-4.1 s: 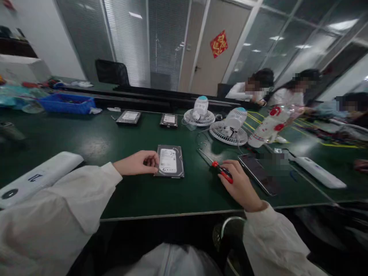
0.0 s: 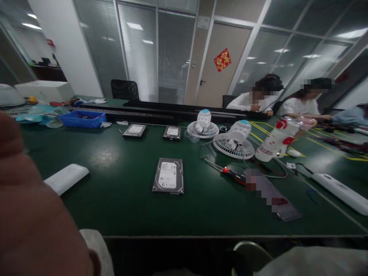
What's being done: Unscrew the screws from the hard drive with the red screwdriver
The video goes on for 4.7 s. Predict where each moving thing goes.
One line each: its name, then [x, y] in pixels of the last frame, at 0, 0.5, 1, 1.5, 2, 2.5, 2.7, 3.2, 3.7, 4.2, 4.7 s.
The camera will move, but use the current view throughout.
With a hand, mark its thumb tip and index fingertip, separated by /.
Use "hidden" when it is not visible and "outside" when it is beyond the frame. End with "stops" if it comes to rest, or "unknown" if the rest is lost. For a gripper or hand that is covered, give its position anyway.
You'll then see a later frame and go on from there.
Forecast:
tiny metal screw: hidden hidden hidden hidden [204, 148] [171, 167] [169, 171] [168, 173] [155, 167] [158, 169] [159, 168]

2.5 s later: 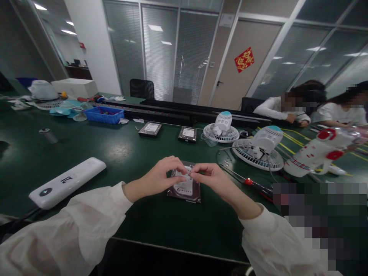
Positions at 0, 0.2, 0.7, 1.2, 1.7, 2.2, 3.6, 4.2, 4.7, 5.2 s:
red and black screwdriver: [251, 183] [251, 183] [251, 183] hidden hidden hidden [250, 183] [251, 184] [272, 138] [204, 147]
tiny metal screw: [189, 173] [187, 178] [185, 179] [170, 171] [172, 173] [173, 172] hidden hidden hidden hidden
left hand: [187, 178]/[186, 177] [187, 179]/[184, 181] [186, 180]/[182, 183] [171, 170]/[170, 173] [173, 171]/[172, 175] [172, 171]/[171, 175] [173, 169]/[171, 172] [169, 162]/[170, 167] [169, 164]/[170, 169] [169, 166]/[170, 169]
right hand: [188, 175]/[189, 178] [184, 178]/[185, 181] [183, 182]/[182, 185] [216, 151]/[215, 152] [218, 149]/[215, 150] [219, 150]/[217, 150] [251, 191]/[253, 183] [258, 189]/[261, 189] [282, 136]/[301, 141] [216, 121]/[209, 131]

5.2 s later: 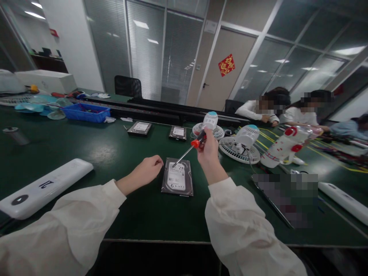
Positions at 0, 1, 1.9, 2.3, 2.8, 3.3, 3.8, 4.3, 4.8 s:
red and black screwdriver: [195, 144] [198, 140] [179, 145] [178, 146] [172, 141] stops
left hand: [162, 164]/[163, 167] [163, 167]/[165, 168] [166, 172]/[164, 171] stops
right hand: [206, 119]/[199, 129] [203, 126]/[217, 118] [180, 138]/[192, 116] [179, 139]/[191, 117] [170, 124]/[174, 115] [168, 126]/[166, 114] [166, 129]/[164, 117] [170, 129]/[167, 117] [170, 130]/[170, 120]

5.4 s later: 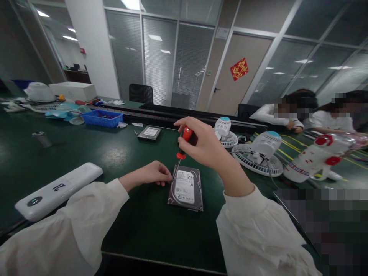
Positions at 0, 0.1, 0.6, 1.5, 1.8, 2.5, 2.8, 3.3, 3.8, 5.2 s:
right hand: [181, 140]/[173, 128] [181, 140]/[172, 128] [177, 140]/[174, 128] [180, 139]/[171, 126] [182, 140]/[172, 127] [182, 139]/[174, 120] [179, 140]/[176, 125] [181, 142]/[175, 126] [182, 140]/[180, 125] [183, 136]/[180, 126]

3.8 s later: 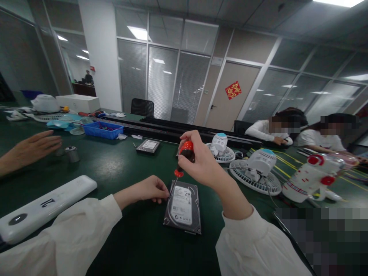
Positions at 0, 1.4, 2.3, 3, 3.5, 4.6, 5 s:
right hand: [180, 156]/[179, 141] [181, 152]/[179, 142] [177, 154]/[178, 144] [177, 156]/[174, 141] [175, 155]/[179, 149] [180, 158]/[175, 147] [180, 154]/[175, 143]

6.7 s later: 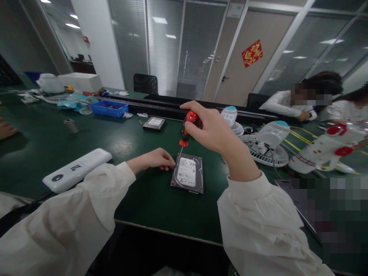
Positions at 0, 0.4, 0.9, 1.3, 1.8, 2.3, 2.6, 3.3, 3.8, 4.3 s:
right hand: [185, 124]/[179, 110] [185, 123]/[180, 111] [182, 121]/[180, 111] [183, 120]/[186, 116] [181, 119]/[186, 119] [186, 120]/[183, 115] [184, 118]/[183, 116] [184, 120]/[183, 114] [187, 123]/[184, 109] [188, 125]/[182, 112]

